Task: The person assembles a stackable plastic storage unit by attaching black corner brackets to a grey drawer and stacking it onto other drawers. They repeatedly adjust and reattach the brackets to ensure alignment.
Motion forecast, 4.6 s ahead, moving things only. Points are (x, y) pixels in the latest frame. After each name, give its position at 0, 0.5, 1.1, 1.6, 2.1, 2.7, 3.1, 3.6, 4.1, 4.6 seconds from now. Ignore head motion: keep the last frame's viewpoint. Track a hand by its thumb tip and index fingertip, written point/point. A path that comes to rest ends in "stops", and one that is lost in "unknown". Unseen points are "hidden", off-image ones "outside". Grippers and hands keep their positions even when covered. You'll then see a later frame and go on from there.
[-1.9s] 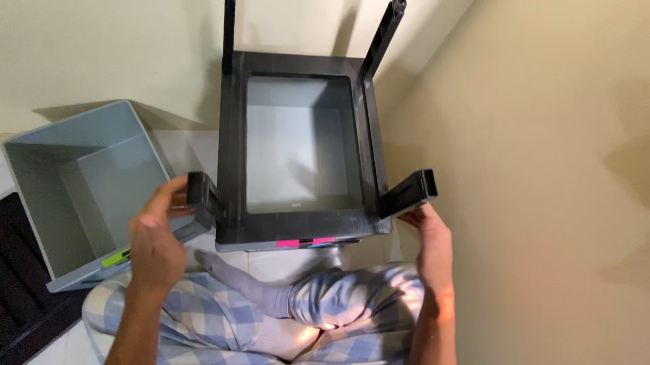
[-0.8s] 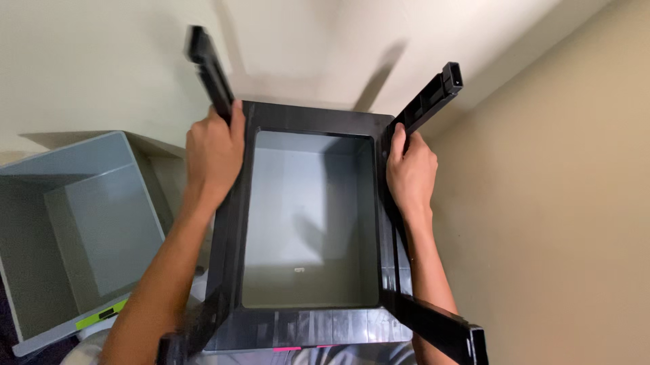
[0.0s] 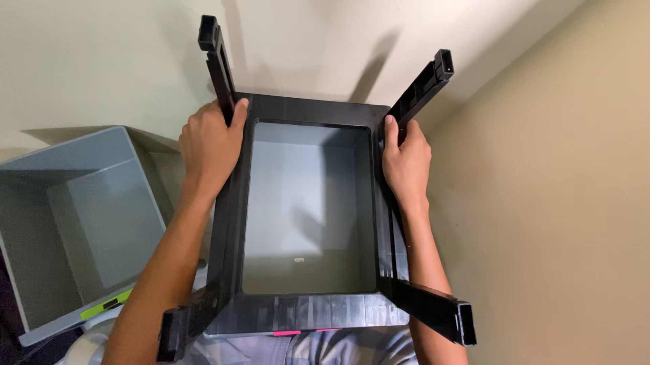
left hand: (245, 103)/(233, 118) (241, 98)/(223, 96) (237, 97)/(220, 111) (235, 102)/(218, 108) (200, 164)/(198, 142) (221, 334)/(204, 294) (211, 335)/(193, 299) outside/(168, 335) outside outside
right hand: (391, 118)/(400, 141) (390, 118)/(399, 144) (393, 117)/(397, 134) (392, 120)/(400, 137) (410, 179)/(409, 157) (407, 332)/(426, 301) (395, 328)/(420, 291) outside outside outside

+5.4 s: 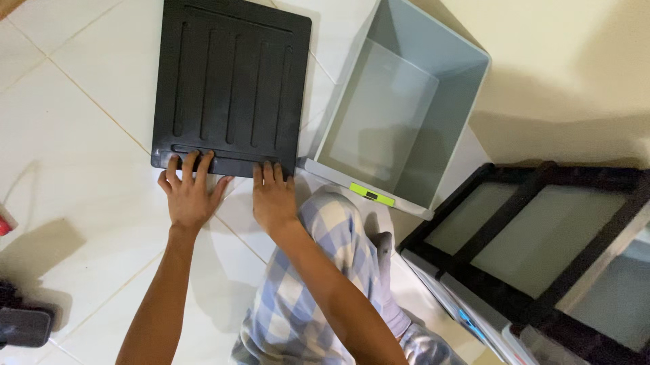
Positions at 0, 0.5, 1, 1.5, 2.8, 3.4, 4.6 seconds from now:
black ribbed plastic lid: (232, 89) (227, 86) (219, 99) (253, 102) (484, 123) (440, 101) (233, 106)
left hand: (229, 178)/(209, 154) (224, 177)/(208, 157) (236, 181)/(209, 164) (240, 198)/(212, 173) (389, 193)/(382, 160) (335, 184)/(318, 154) (240, 189)/(221, 171)
right hand: (260, 195)/(260, 164) (257, 184)/(255, 159) (281, 180)/(272, 152) (293, 199)/(296, 171) (413, 202)/(428, 181) (374, 195)/(390, 170) (276, 185)/(277, 159)

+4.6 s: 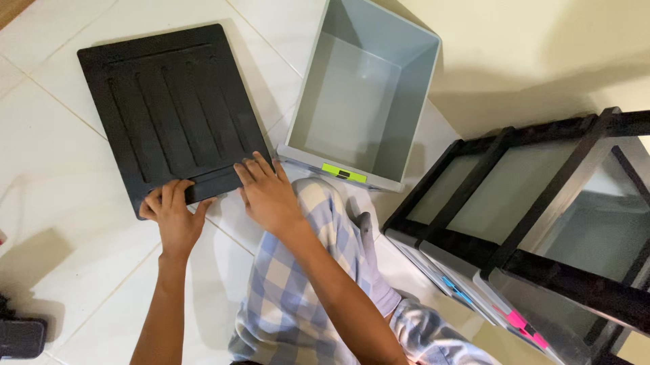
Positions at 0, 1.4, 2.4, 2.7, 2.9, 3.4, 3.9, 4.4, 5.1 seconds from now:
grey plastic drawer with green latch: (362, 99) (371, 73) (416, 106) (542, 179) (611, 257) outside outside outside outside
black ribbed plastic lid: (173, 117) (206, 140) stops
left hand: (213, 201)/(190, 186) (322, 146)/(328, 123) (333, 297)/(360, 234) outside outside outside (626, 299)/outside (624, 266)/outside (276, 268)/(268, 257)
right hand: (241, 191)/(238, 165) (408, 184)/(415, 165) outside outside outside outside outside outside outside

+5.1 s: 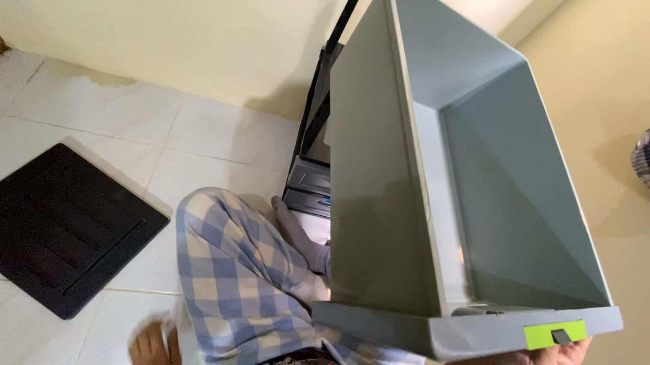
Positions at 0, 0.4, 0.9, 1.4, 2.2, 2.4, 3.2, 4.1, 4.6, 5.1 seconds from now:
grey plastic drawer with green latch: (457, 188) (459, 163) (452, 166) (487, 291) (474, 264) (479, 248) (453, 218) (456, 118) (455, 78) (452, 58)
left hand: (185, 282)/(179, 280) (190, 297)/(188, 300) (130, 322)/(137, 320) outside outside/(341, 328) outside/(340, 299) (354, 330)/(335, 266) (372, 187)/(348, 148) (380, 134)/(356, 97) (382, 110)/(358, 74)
right hand: (619, 316)/(617, 298) (561, 296)/(557, 281) (555, 304)/(562, 283) outside outside outside outside/(544, 342) (544, 224)/(528, 205) (532, 176)/(513, 158) (528, 142)/(513, 127)

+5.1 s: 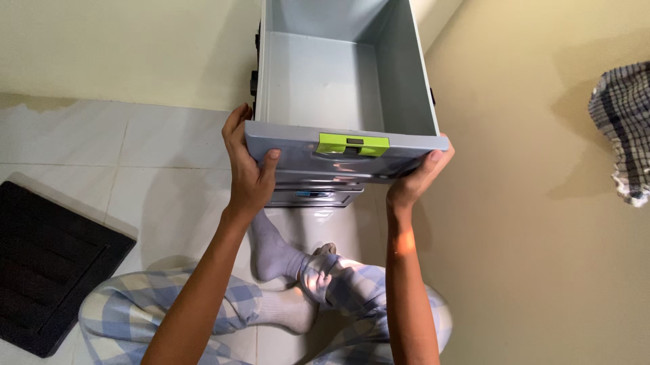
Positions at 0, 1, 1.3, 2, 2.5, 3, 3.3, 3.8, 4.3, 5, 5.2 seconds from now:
grey plastic drawer with green latch: (343, 79) (344, 64) (342, 63) (307, 90) (315, 89) (313, 99) (310, 98) (320, 93) (316, 98) stops
left hand: (278, 152)/(249, 115) (286, 138)/(241, 105) (289, 133)/(254, 100) (224, 184)/(205, 158) (244, 176)/(220, 147) (236, 191)/(221, 167) (233, 190)/(207, 162) (251, 186)/(221, 150) (264, 195)/(229, 164) (253, 182)/(230, 166) (260, 189)/(232, 162)
right hand: (442, 155)/(433, 133) (429, 142)/(432, 116) (428, 138)/(420, 117) (382, 201)/(383, 176) (400, 185)/(390, 165) (388, 205)/(383, 177) (383, 205)/(384, 177) (391, 194)/(391, 171) (364, 192)/(377, 173) (378, 189)/(386, 184) (370, 196)/(388, 182)

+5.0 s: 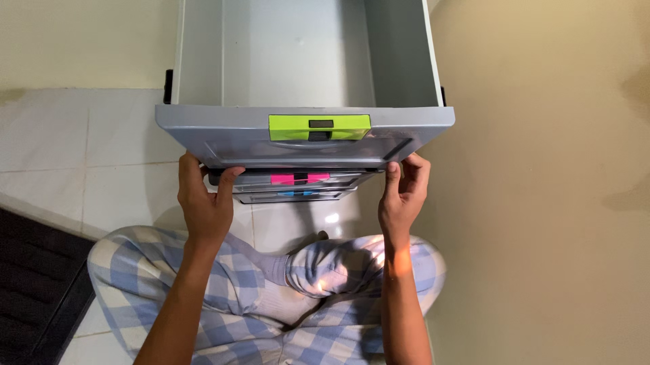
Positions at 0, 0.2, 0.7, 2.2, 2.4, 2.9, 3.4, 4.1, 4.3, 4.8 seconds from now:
left hand: (243, 166)/(213, 148) (252, 175)/(214, 145) (238, 186)/(219, 164) (240, 181)/(226, 163) (240, 184)/(228, 161) (236, 178)/(230, 160) (211, 182)/(191, 147) (203, 150)/(199, 122) (210, 150)/(201, 118) (215, 145)/(176, 95)
right hand: (392, 164)/(400, 156) (382, 171)/(402, 153) (355, 178)/(371, 169) (365, 170)/(371, 160) (367, 171)/(372, 157) (367, 172)/(369, 168) (376, 175)/(378, 162) (382, 160)/(420, 135) (384, 162)/(420, 139) (413, 157)/(474, 140)

